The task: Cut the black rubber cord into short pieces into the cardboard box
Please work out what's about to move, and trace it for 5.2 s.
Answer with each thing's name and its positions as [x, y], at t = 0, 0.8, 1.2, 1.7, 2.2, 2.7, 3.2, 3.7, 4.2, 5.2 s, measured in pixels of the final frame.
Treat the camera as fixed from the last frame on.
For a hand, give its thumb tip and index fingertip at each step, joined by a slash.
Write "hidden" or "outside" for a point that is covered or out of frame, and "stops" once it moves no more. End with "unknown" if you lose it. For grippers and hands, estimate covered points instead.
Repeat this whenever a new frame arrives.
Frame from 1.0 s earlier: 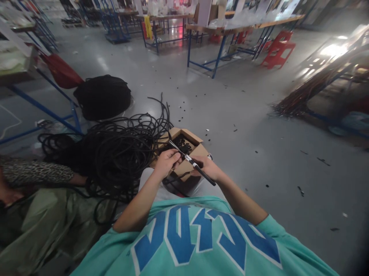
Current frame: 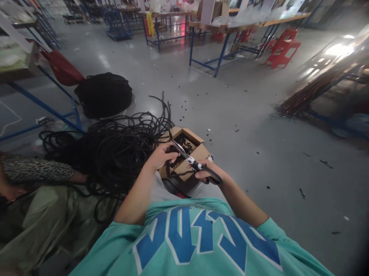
black-handled scissors: [195, 164] [211, 169] [209, 174] [206, 177] [204, 177] [204, 177] [199, 172] [194, 163] [192, 160] [194, 165]
black rubber cord: [171, 155] [178, 143] [180, 153] [182, 162] [183, 163] [183, 163] [178, 160] [176, 155] stops
left hand: [179, 154]/[180, 148] [181, 143]/[180, 137] [183, 154]/[184, 154] [188, 163]/[191, 166] [188, 165]/[191, 166] [191, 166]/[188, 162] [184, 160]/[185, 159] [182, 151]/[181, 158] [181, 147]/[181, 154] [182, 161]/[186, 150]
right hand: [196, 176]/[188, 168] [208, 180]/[201, 171] [205, 185]/[200, 166] [201, 188]/[197, 167] [201, 189]/[195, 170] [201, 191]/[192, 177] [196, 183]/[189, 168] [191, 175]/[186, 163] [188, 169]/[185, 160] [195, 179]/[186, 169]

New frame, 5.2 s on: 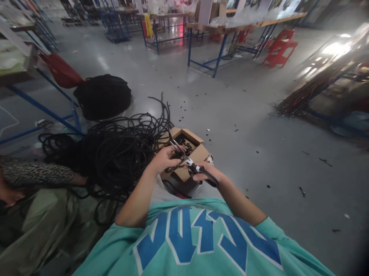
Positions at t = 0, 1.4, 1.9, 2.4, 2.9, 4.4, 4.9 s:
black-handled scissors: [193, 166] [211, 165] [207, 176] [206, 182] [203, 182] [202, 176] [200, 176]
black rubber cord: [174, 155] [173, 138] [177, 153] [179, 166] [180, 166] [179, 164] [176, 164]
left hand: [181, 161]/[185, 151] [179, 136]/[176, 129] [181, 155]/[180, 152] [186, 167]/[188, 162] [188, 168]/[189, 166] [186, 165]/[185, 159] [184, 164]/[184, 162]
right hand: [194, 179]/[185, 170] [208, 175]/[204, 166] [204, 186]/[199, 167] [201, 193]/[195, 172] [201, 192]/[194, 175] [199, 190]/[190, 177] [196, 188]/[189, 168]

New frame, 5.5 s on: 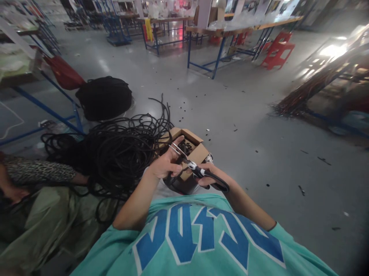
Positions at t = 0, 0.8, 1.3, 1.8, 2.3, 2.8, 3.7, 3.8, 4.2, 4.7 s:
black-handled scissors: [198, 170] [199, 172] [196, 169] [207, 165] [209, 166] [204, 172] [203, 171] [203, 172] [202, 172] [200, 168]
black rubber cord: [175, 159] [176, 162] [172, 154] [168, 136] [178, 144] [179, 158] [181, 158] [181, 158] [181, 161] [180, 158]
left hand: [183, 169]/[183, 139] [184, 168]/[186, 156] [180, 156]/[181, 151] [175, 129]/[169, 120] [182, 144]/[183, 140] [188, 160]/[188, 159] [188, 160]/[188, 156] [187, 159]/[188, 155] [188, 162]/[190, 160] [187, 159]/[186, 154]
right hand: [198, 184]/[187, 175] [201, 191]/[190, 177] [195, 181]/[189, 173] [204, 177]/[199, 168] [205, 177]/[200, 166] [204, 184]/[196, 166] [201, 185]/[191, 173] [200, 185]/[192, 173] [201, 183]/[192, 166] [199, 179]/[191, 170]

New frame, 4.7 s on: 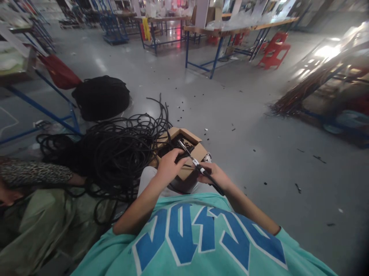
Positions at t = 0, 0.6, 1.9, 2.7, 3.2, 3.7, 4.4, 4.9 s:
black-handled scissors: [199, 167] [193, 162] [194, 165] [196, 167] [204, 164] [212, 168] [205, 175] [206, 176]
black rubber cord: [179, 157] [174, 154] [174, 155] [175, 153] [170, 146] [173, 131] [178, 157] [184, 163]
left hand: [186, 158]/[185, 154] [182, 153]/[179, 151] [182, 161]/[182, 148] [186, 159]/[184, 149] [176, 145]/[174, 143] [178, 133]/[177, 126] [187, 158]/[185, 155] [192, 164]/[194, 161]
right hand: [198, 179]/[190, 169] [191, 173]/[184, 162] [193, 177]/[186, 169] [193, 178]/[188, 170] [200, 175]/[195, 166] [209, 179]/[204, 170] [202, 187]/[197, 168] [203, 187]/[197, 170]

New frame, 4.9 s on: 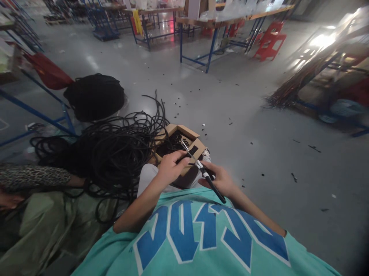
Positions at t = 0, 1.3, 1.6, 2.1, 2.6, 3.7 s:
black-handled scissors: [202, 170] [198, 167] [197, 170] [197, 168] [208, 163] [200, 172]
black rubber cord: [180, 158] [173, 157] [174, 160] [170, 154] [164, 132] [175, 160]
left hand: [188, 159]/[190, 155] [185, 160]/[186, 151] [181, 170]/[189, 152] [180, 159]/[183, 150] [169, 124]/[162, 116] [184, 163]/[185, 166]
right hand: [200, 181]/[193, 165] [196, 178]/[189, 167] [199, 183]/[189, 176] [196, 182]/[190, 173] [206, 176]/[200, 167] [199, 184]/[192, 165]

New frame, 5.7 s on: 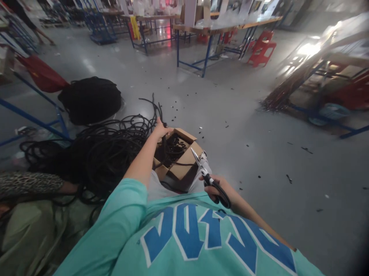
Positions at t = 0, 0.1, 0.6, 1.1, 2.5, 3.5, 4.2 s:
black-handled scissors: [206, 176] [207, 176] [203, 170] [203, 182] [200, 186] [198, 185] [197, 184]
black rubber cord: [164, 133] [165, 132] [174, 148] [173, 161] [175, 171] stops
left hand: [172, 129]/[165, 118] [172, 128]/[166, 117] [178, 149]/[178, 144] [182, 162]/[179, 160] [186, 175]/[183, 172] [182, 173]/[180, 174] [180, 185]/[188, 166]
right hand: [204, 190]/[200, 181] [204, 190]/[201, 181] [200, 182]/[196, 173] [199, 194]/[193, 173] [196, 201]/[187, 182] [195, 200]/[184, 178] [198, 202]/[189, 190]

